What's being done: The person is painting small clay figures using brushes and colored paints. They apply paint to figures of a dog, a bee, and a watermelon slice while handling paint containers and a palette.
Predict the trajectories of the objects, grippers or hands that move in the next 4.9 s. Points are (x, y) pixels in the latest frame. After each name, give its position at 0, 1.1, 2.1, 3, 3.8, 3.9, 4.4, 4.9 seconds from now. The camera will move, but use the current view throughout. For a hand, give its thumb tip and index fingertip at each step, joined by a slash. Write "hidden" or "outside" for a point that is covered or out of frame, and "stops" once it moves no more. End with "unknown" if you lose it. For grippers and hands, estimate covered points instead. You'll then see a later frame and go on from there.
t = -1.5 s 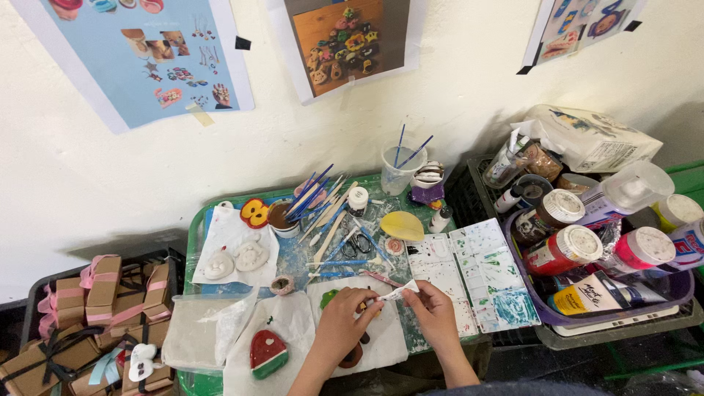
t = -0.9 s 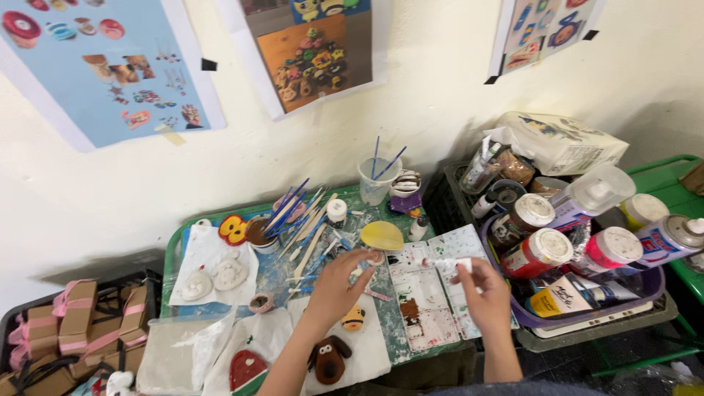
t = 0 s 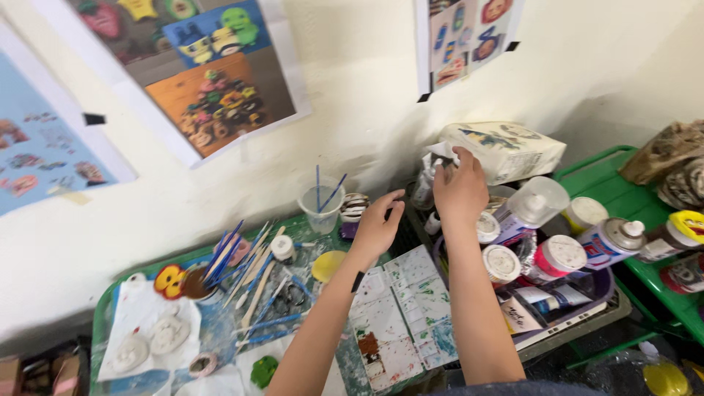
blue flat paintbrush: hidden (331, 189) (343, 204) (352, 216) (364, 218) (377, 220) (361, 292) (343, 295)
small crumpled white tissue: (449, 161) (530, 157) stops
left hand: (400, 205)/(401, 194) (312, 323)/(322, 316) (250, 372)/(248, 365) (316, 365)/(318, 355) (323, 368)/(325, 359) (317, 366)/(319, 356) (318, 350)/(307, 334) (327, 340)/(303, 322)
right hand: (440, 166)/(456, 149) (340, 173)/(339, 172) (354, 195)/(351, 196) (370, 208)/(363, 209) (381, 208)/(384, 210) (394, 212)/(395, 214) (374, 291)/(379, 289) (349, 292)/(353, 289)

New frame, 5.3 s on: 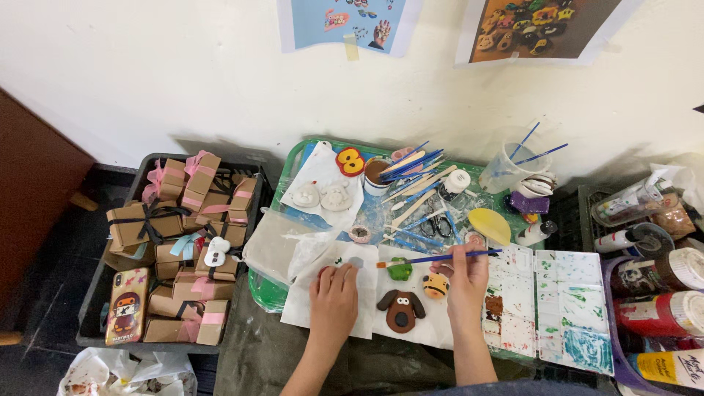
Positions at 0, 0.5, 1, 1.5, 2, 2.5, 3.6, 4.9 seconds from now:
blue flat paintbrush: (437, 259) (446, 268) (440, 267) (406, 265) (397, 271) (398, 288) (419, 289) (400, 282)
left hand: (353, 286)/(351, 267) (353, 270)/(361, 248) (338, 279)/(347, 266) (356, 304)/(344, 283) (360, 313)/(352, 294) (363, 316)/(351, 294) (361, 323)/(354, 302) (373, 329)/(356, 295)
right hand: (459, 249)/(459, 250) (470, 259)/(470, 259) (464, 259)/(463, 259) (424, 257)/(427, 257) (404, 266)/(409, 266) (409, 285)/(406, 281) (420, 287)/(424, 286) (392, 278)/(401, 282)

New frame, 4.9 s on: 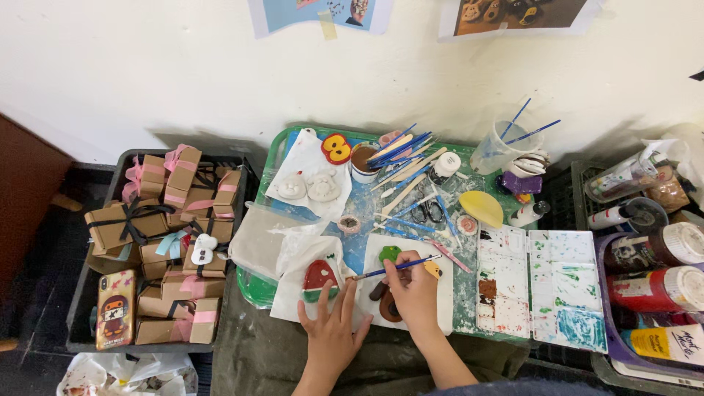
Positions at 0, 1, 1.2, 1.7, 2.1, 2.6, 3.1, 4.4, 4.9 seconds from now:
blue flat paintbrush: (394, 267) (405, 264) (399, 271) (389, 270) (406, 264) (405, 268) (397, 274) (401, 245) (374, 235)
left hand: (369, 315)/(350, 283) (367, 323)/(345, 296) (370, 322)/(349, 295) (369, 320)/(349, 293) (346, 295)/(346, 287) (358, 296)/(354, 291) (367, 302)/(357, 292) (343, 305)/(341, 287) (343, 305)/(343, 287)
right hand: (385, 264)/(394, 268) (403, 260)/(409, 261) (394, 269)/(399, 268) (380, 269)/(387, 269) (425, 251)/(419, 254) (423, 254)/(416, 257) (413, 257)/(407, 261) (392, 240)/(394, 242) (373, 229)/(378, 229)

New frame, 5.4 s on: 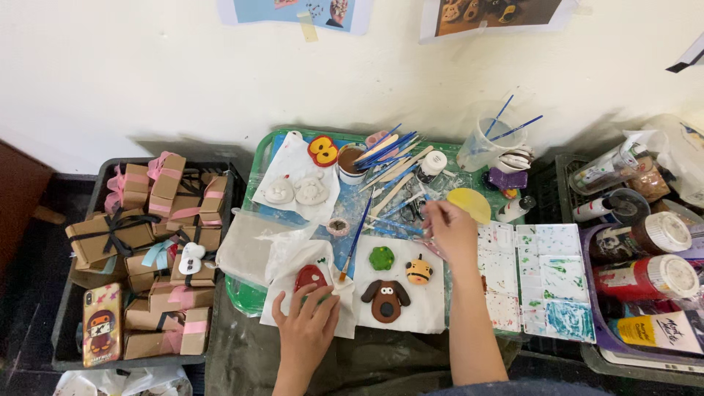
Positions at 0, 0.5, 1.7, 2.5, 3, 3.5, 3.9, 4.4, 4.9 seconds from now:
small white bottle: (514, 209) (514, 209) (393, 290) (432, 327) (444, 329) (454, 347) (459, 353) (451, 325) (453, 322)
black bottle cap: (527, 202) (527, 202) (421, 290) (458, 321) hidden hidden hidden hidden hidden
left hand: (336, 306)/(334, 295) (332, 301)/(331, 283) (374, 291)/(383, 250) (447, 345)/(437, 310) (455, 345)/(447, 321) (470, 368)/(454, 353) (478, 381)/(464, 370) (450, 335)/(453, 317) (465, 347)/(449, 333)
right hand: (429, 206)/(422, 207) (487, 210)/(499, 200) (417, 288)/(410, 282) (441, 311)/(454, 315) (461, 309)/(466, 321) (474, 322)/(479, 343) (485, 332)/(485, 349) (468, 304)/(475, 329) (477, 307)/(476, 317)

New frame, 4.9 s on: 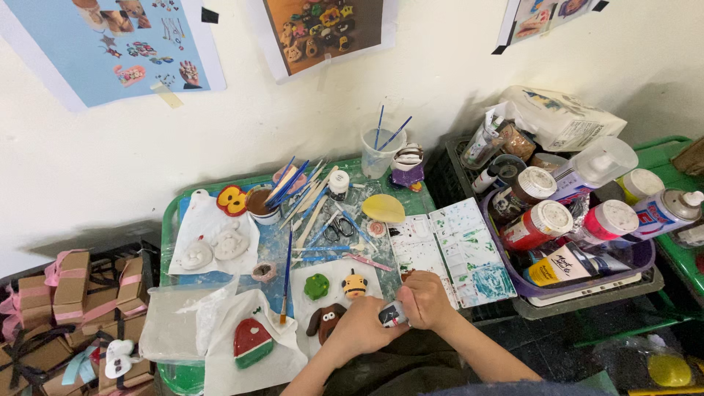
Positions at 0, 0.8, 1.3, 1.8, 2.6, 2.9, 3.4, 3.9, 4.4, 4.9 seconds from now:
small white bottle: (393, 315) (384, 308) (380, 305) (369, 316) (369, 301) (366, 303) (366, 305) (364, 289) stops
black bottle cap: hidden (401, 284) (394, 288) (385, 288) (382, 285) (376, 285) (375, 286) (373, 274) stops
left hand: (405, 333)/(390, 326) (386, 296)/(397, 311) (389, 302)/(393, 306) (369, 291)/(385, 320) (378, 298)/(377, 312) (373, 297)/(371, 312) (362, 290)/(371, 310) (362, 292)/(369, 278) (368, 295)/(365, 276) (368, 297)/(358, 275)
right hand: (401, 293)/(405, 302) (396, 289)/(392, 284) (402, 295)/(389, 276) (392, 298)/(388, 293) (390, 292)/(375, 278) (384, 292)/(374, 276) (383, 293)/(372, 275) (380, 291)/(385, 266) (382, 288)/(391, 269) (375, 291)/(385, 270)

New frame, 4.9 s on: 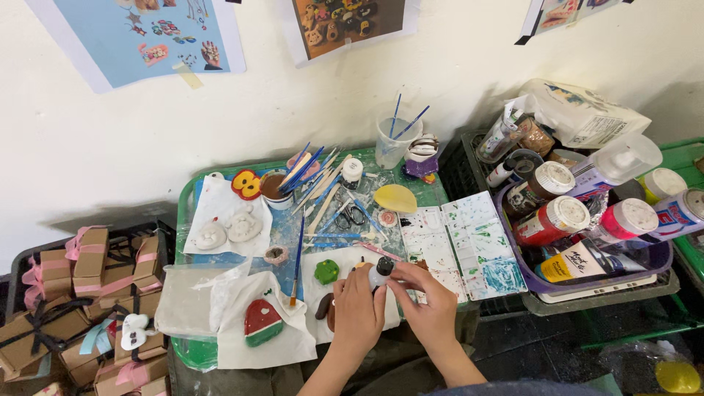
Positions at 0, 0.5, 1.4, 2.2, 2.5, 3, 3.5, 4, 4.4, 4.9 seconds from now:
small white bottle: (377, 278) (376, 276) (377, 275) (353, 275) (344, 274) (347, 274) (459, 271) (467, 256) stops
black bottle cap: (385, 266) (384, 264) (391, 264) (401, 276) (393, 284) (384, 290) (384, 290) (384, 290) hidden hidden
left hand: (383, 288)/(373, 266) (382, 286)/(372, 264) (387, 286)/(370, 262) (363, 284)/(352, 262) (352, 283)/(341, 263) (356, 283)/(344, 263) (442, 304)/(432, 272) (454, 273)/(430, 232) (420, 251)/(416, 230) (407, 250)/(412, 233)
right hand: (390, 282)/(401, 261) (388, 282)/(405, 260) (397, 275)/(407, 252) (402, 288)/(402, 271) (395, 292)/(394, 275) (387, 301)/(390, 270) (456, 285)/(464, 262) (460, 266)/(472, 247) stops

